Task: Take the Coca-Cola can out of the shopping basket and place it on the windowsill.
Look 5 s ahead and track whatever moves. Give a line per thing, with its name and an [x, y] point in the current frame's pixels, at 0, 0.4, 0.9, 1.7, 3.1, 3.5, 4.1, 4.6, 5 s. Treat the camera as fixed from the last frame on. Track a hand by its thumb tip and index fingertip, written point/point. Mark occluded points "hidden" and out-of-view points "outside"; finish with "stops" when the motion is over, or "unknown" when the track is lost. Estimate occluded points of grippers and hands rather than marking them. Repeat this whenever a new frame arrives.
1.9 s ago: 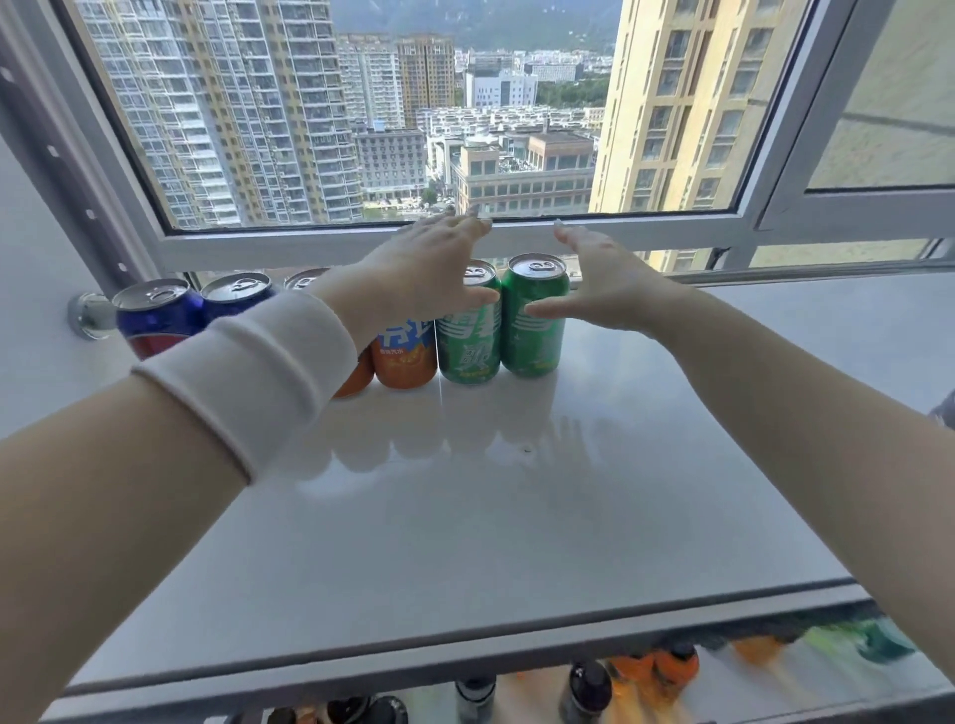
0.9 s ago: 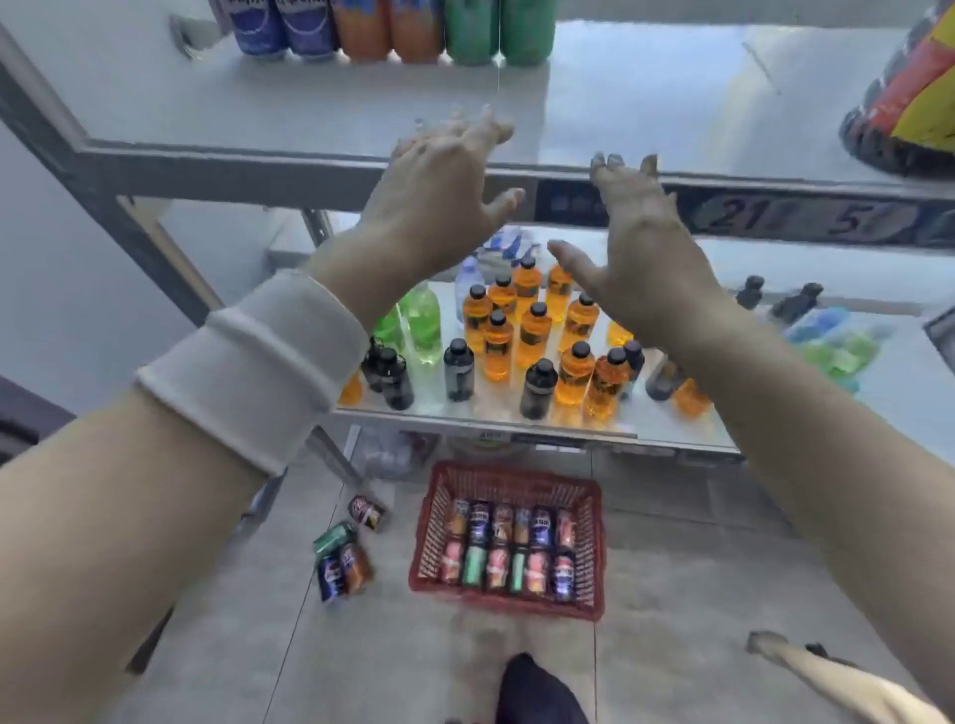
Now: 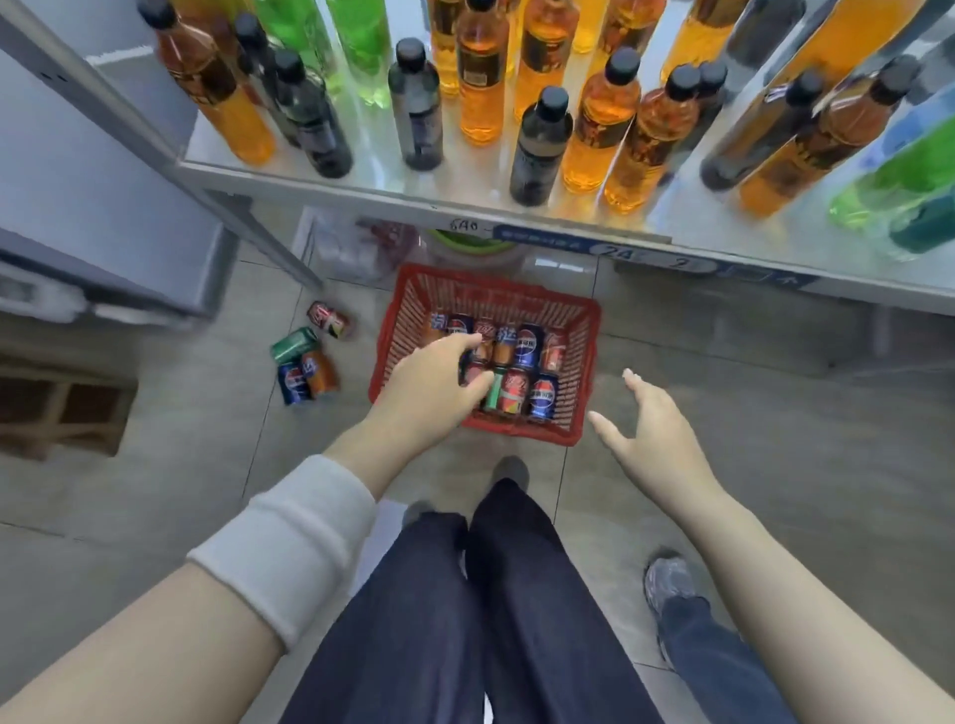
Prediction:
red Coca-Cola can: [513, 393] [513, 393] [513, 393] [514, 390] [465, 286] outside hidden hidden hidden
red Coca-Cola can: [554, 351] [554, 351] [554, 351] [554, 344] [554, 273] outside hidden hidden hidden
left hand: [491, 369]/[481, 327] [509, 411]/[496, 395] [531, 395]/[505, 375] [526, 395]/[511, 388] [481, 294]/[454, 258] outside unknown
right hand: [585, 412]/[622, 365] [545, 392]/[561, 384] [540, 355]/[564, 348] [540, 351]/[573, 343] [562, 282]/[548, 283] [675, 6]/outside unknown

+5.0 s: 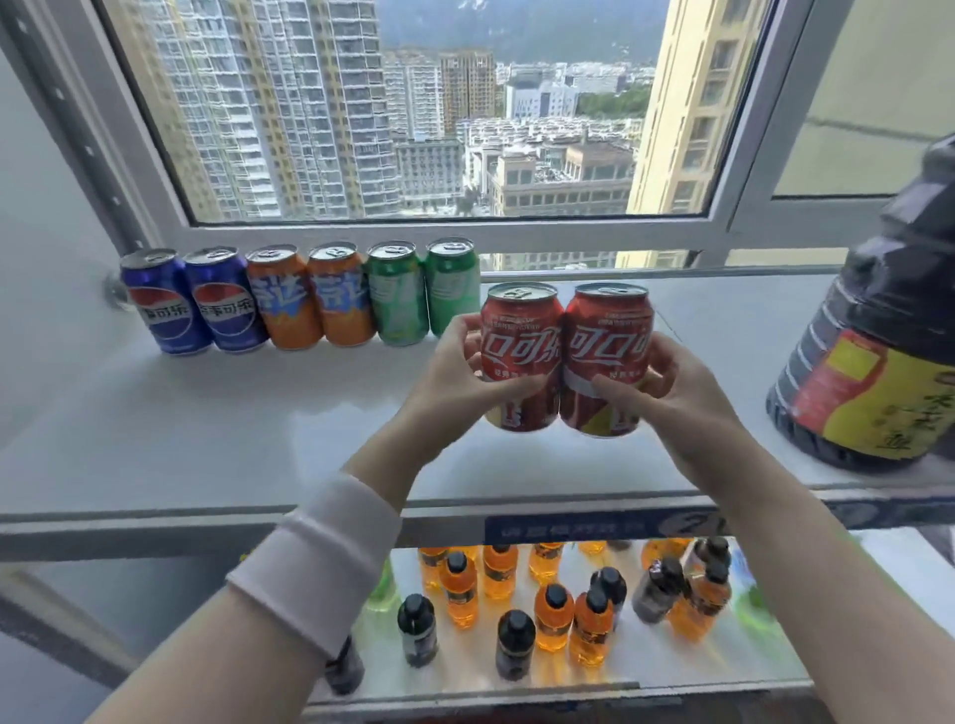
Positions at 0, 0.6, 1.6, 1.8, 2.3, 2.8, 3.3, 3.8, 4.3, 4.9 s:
red Coca-Cola can: [521, 355] [533, 343] [516, 281] [512, 285] [511, 287] [512, 288] [512, 292] [512, 292] [512, 292] hidden
red Coca-Cola can: [606, 358] [604, 351] [573, 284] [567, 280] [562, 284] [563, 285] [562, 288] [562, 288] [562, 288] hidden
left hand: [542, 384]/[501, 327] [559, 383]/[517, 290] [530, 282]/[532, 231] [525, 284]/[523, 238] [525, 285]/[521, 236] [522, 288]/[521, 232] [527, 260]/[512, 201] [525, 310]/[506, 238] [544, 576]/[498, 439] outside
right hand: [584, 385]/[601, 334] [588, 380]/[612, 300] [557, 282]/[572, 232] [553, 277]/[568, 229] [542, 275]/[565, 233] [545, 273]/[568, 231] [563, 259]/[613, 201] [559, 336]/[604, 252] [647, 621]/[689, 453] outside

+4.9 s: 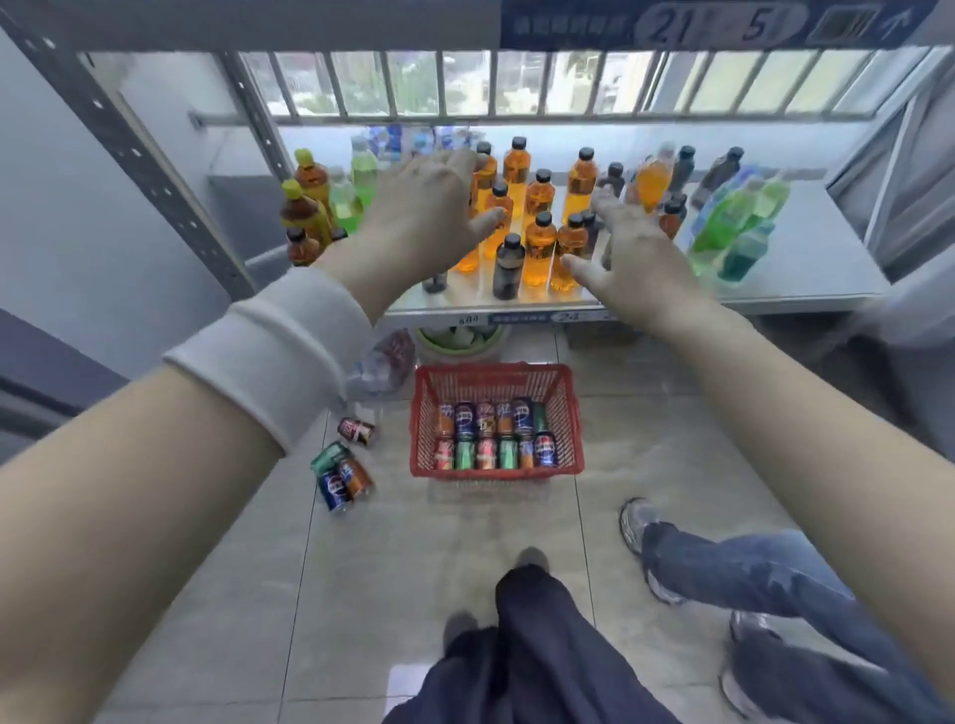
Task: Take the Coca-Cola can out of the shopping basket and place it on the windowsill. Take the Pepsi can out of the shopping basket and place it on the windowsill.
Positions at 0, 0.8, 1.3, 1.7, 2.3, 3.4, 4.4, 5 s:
blue Pepsi can: [522, 417] [522, 417] [522, 417] [522, 417] [528, 414] [510, 403] [410, 169] outside
blue Pepsi can: [545, 449] [545, 449] [545, 449] [545, 449] [542, 454] [559, 397] [459, 128] outside
left hand: [503, 204]/[478, 153] [521, 432]/[507, 427] [524, 421]/[510, 415] [537, 408]/[511, 401] [539, 415]/[522, 398] [513, 392]/[507, 388] [425, 140]/[397, 119] outside
right hand: [563, 253]/[595, 185] [563, 438]/[579, 421] [534, 434]/[549, 431] [533, 446]/[544, 430] [533, 449]/[542, 435] [550, 402]/[559, 383] [455, 107]/[474, 125] outside

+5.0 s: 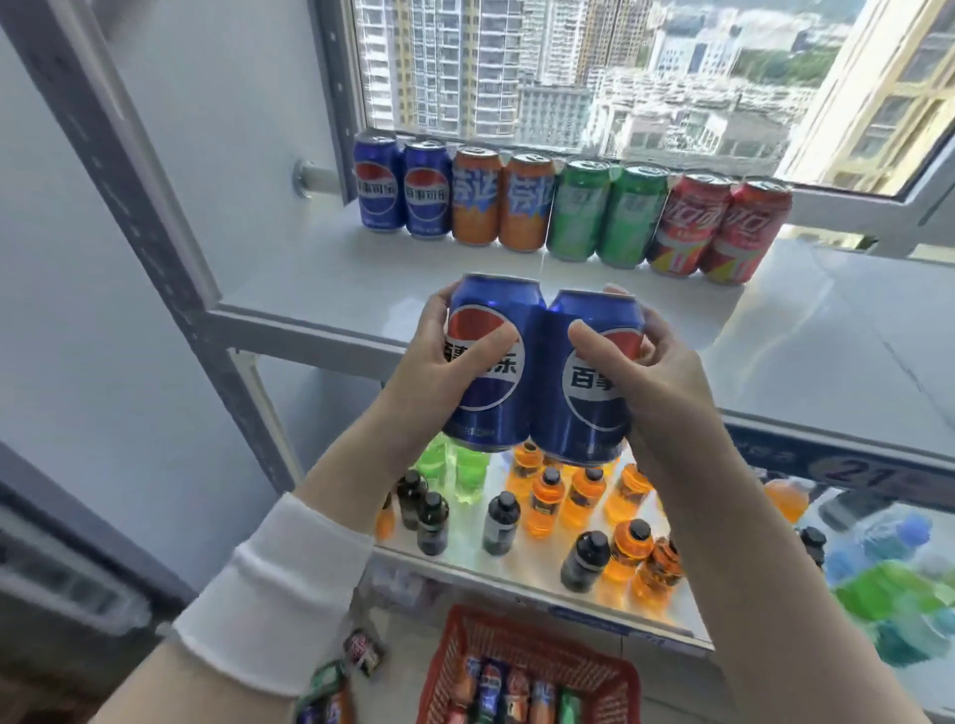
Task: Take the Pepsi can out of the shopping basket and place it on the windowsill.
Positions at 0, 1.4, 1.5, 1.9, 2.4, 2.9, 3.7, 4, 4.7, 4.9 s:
blue Pepsi can: [491, 361] [359, 204] [360, 204] [361, 205] [365, 202] [366, 200] [360, 197] [360, 197] hidden hidden
blue Pepsi can: [588, 375] [400, 198] [402, 199] [410, 204] [414, 203] [416, 202] [415, 204] [415, 204] hidden hidden
left hand: [524, 331]/[488, 288] [368, 205]/[354, 163] [368, 203]/[355, 160] [368, 242]/[350, 197] [374, 234]/[353, 192] [376, 233]/[353, 192] [369, 245]/[339, 198] [439, 325]/[413, 262] [586, 630]/[573, 547] [563, 698]/[554, 620]
right hand: [566, 333]/[589, 296] [381, 200]/[431, 155] [382, 201]/[434, 156] [400, 243]/[440, 199] [404, 235]/[447, 199] [401, 232]/[450, 201] [419, 264]/[474, 223] [496, 358]/[546, 305] [635, 716]/[682, 628] outside

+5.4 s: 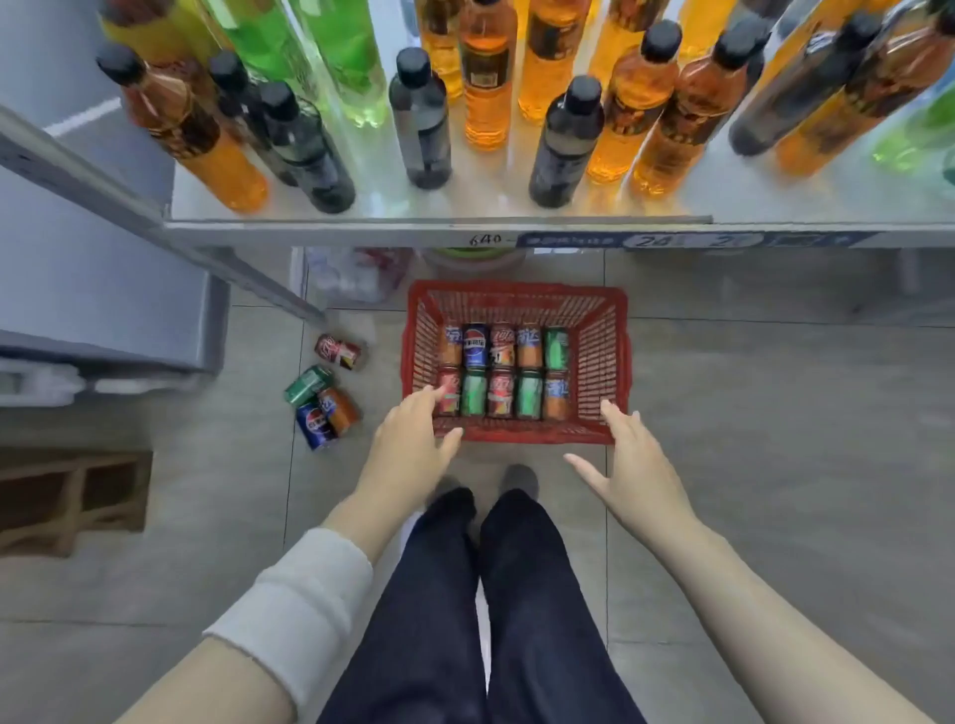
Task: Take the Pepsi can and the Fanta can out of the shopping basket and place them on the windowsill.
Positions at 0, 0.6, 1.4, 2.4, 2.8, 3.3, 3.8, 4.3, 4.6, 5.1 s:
blue Pepsi can: [475, 346] [475, 346] [475, 346] [477, 347] [471, 371] [399, 313] hidden hidden hidden hidden
orange Fanta can: [528, 346] [528, 346] [528, 346] [537, 350] [560, 363] [710, 294] hidden hidden hidden hidden
left hand: [460, 426]/[442, 379] [472, 387]/[469, 373] [484, 335]/[475, 320] [482, 354]/[469, 324] [480, 375]/[460, 334] [442, 304]/[322, 183] unknown
right hand: [563, 452]/[603, 394] [524, 381]/[546, 369] [516, 339]/[537, 325] [527, 351]/[549, 329] [554, 359]/[570, 329] [769, 265]/[685, 184] unknown

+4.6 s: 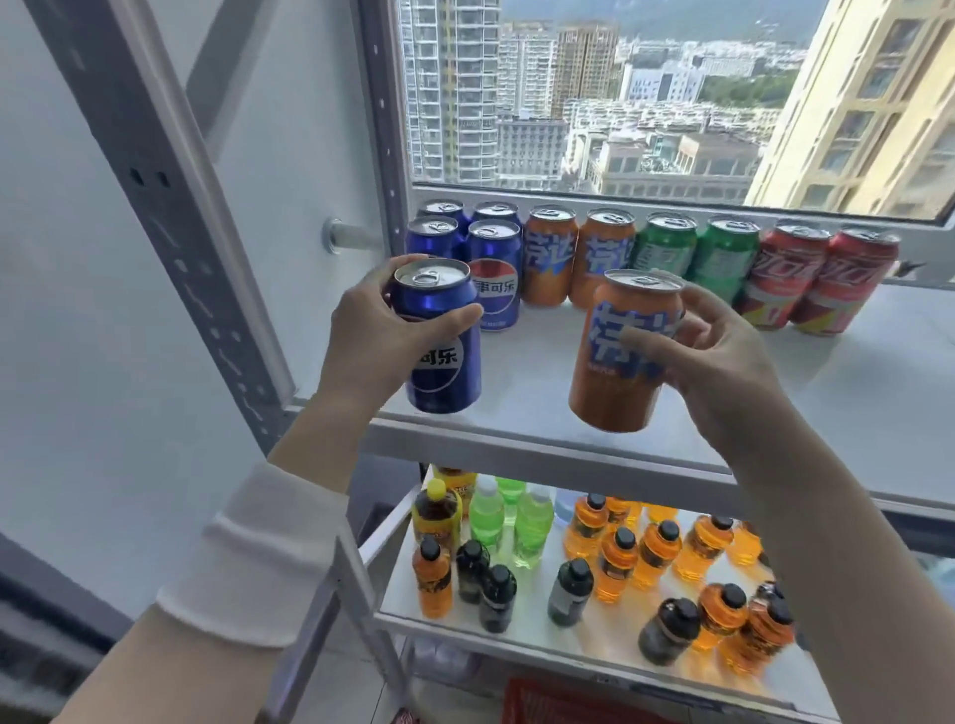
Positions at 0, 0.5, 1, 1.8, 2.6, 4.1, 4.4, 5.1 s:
blue Pepsi can: [439, 334] [407, 309] [417, 297] [416, 297] [419, 296] [417, 291] [419, 298] [419, 298]
orange Fanta can: [625, 351] [565, 301] [554, 284] stops
left hand: [475, 310]/[434, 262] [442, 292]/[401, 248] [448, 284]/[410, 235] [447, 312]/[401, 255] [448, 321]/[397, 262] [453, 325]/[378, 261] [443, 347]/[355, 290] outside/[592, 641]
right hand: [626, 347]/[634, 288] [557, 293]/[583, 251] [548, 288]/[569, 239] [537, 282]/[568, 235] [536, 297]/[580, 244] [538, 307]/[599, 259] [561, 340]/[623, 285] outside/[913, 718]

